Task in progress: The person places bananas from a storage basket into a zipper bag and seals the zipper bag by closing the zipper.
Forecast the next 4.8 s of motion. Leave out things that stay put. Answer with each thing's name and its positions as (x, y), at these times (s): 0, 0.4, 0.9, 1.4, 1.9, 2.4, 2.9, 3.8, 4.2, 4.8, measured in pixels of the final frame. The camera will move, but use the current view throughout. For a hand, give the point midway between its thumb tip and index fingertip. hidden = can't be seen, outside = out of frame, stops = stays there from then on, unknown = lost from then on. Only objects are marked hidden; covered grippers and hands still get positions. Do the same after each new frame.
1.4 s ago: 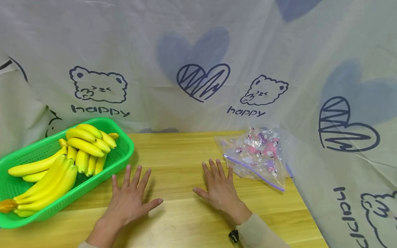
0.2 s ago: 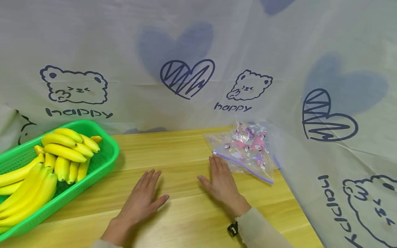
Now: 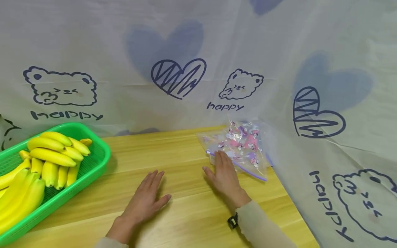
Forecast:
clear printed zipper bag with purple zip: (239, 148) (238, 147) (228, 148) (217, 149) (209, 154) (197, 157) (187, 165) (172, 171) (162, 174) (160, 189)
left hand: (167, 180) (173, 180) (177, 177) (181, 178) (189, 184) (182, 189) (184, 189) (172, 177) (165, 183) (166, 201)
right hand: (208, 158) (210, 154) (211, 164) (206, 171) (206, 160) (217, 156) (216, 153) (204, 159) (194, 171) (190, 163)

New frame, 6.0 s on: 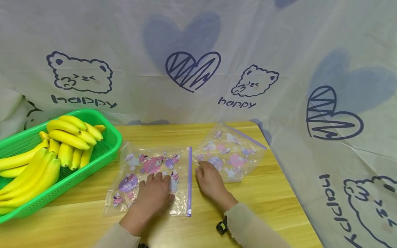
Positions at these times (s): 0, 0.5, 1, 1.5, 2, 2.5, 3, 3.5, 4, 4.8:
clear printed zipper bag with purple zip: (152, 181) (150, 181) (150, 181) (154, 178) (159, 172) (167, 166) (177, 162) (176, 158) (180, 167) (175, 166)
left hand: (172, 184) (187, 177) (187, 177) (186, 175) (187, 165) (183, 155) (146, 157) (150, 146) (153, 155) (146, 154)
right hand: (196, 163) (197, 167) (196, 167) (190, 166) (188, 155) (189, 151) (213, 141) (205, 143) (204, 144) (199, 136)

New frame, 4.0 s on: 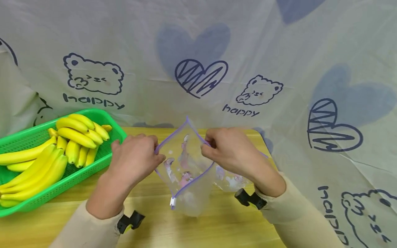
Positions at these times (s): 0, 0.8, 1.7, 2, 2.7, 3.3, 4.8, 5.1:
clear printed zipper bag with purple zip: (186, 169) (180, 168) (175, 177) (177, 174) (179, 170) stops
left hand: (160, 156) (153, 155) (143, 156) (152, 157) (153, 150) (148, 150) (113, 133) (97, 124)
right hand: (210, 148) (205, 140) (200, 148) (194, 150) (193, 146) (193, 145) (191, 148) (192, 148)

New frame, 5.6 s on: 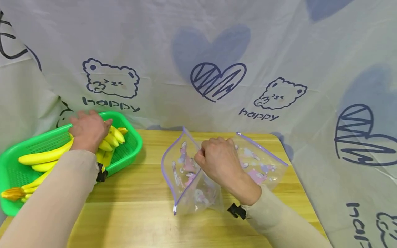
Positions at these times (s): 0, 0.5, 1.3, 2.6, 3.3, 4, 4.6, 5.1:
small yellow banana bunch: (104, 136) (104, 140) (107, 138) hidden (110, 137) (108, 137) (113, 138) (115, 139)
left hand: (105, 118) (107, 125) (116, 123) unknown

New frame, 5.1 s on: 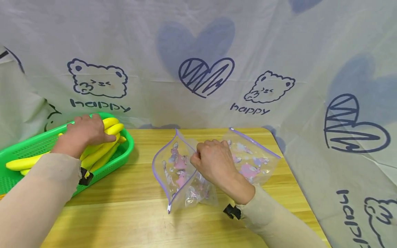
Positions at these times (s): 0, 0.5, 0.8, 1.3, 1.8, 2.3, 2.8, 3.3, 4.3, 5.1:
clear printed zipper bag with purple zip: (183, 174) (184, 175) (183, 174) (183, 174) (183, 174) (185, 180) (188, 184) (189, 182) (189, 184) (192, 184)
small yellow banana bunch: (102, 138) (106, 132) (111, 130) (117, 132) (128, 146) (149, 180) (157, 177) (160, 175) (158, 182) (165, 181)
left hand: (108, 129) (113, 125) (116, 126) (118, 129) (121, 143) (145, 173) (159, 167) (165, 164) (165, 160) (170, 154)
right hand: (200, 157) (201, 158) (201, 157) (202, 158) (200, 157) (196, 159) (190, 162) (190, 163) (184, 167) (180, 166)

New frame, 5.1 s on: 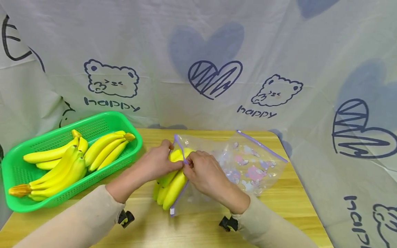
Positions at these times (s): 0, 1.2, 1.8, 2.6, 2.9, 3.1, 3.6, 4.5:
clear printed zipper bag with purple zip: (198, 183) (198, 189) (184, 174) (182, 172) (189, 173) stops
small yellow banana bunch: (172, 179) (183, 183) (186, 171) (186, 166) (194, 171) stops
left hand: (177, 153) (169, 169) (162, 152) (149, 143) (155, 143) (155, 143) (151, 142) (137, 133)
right hand: (187, 165) (191, 156) (202, 152) (207, 144) (210, 142) (210, 141) (211, 141) (207, 142)

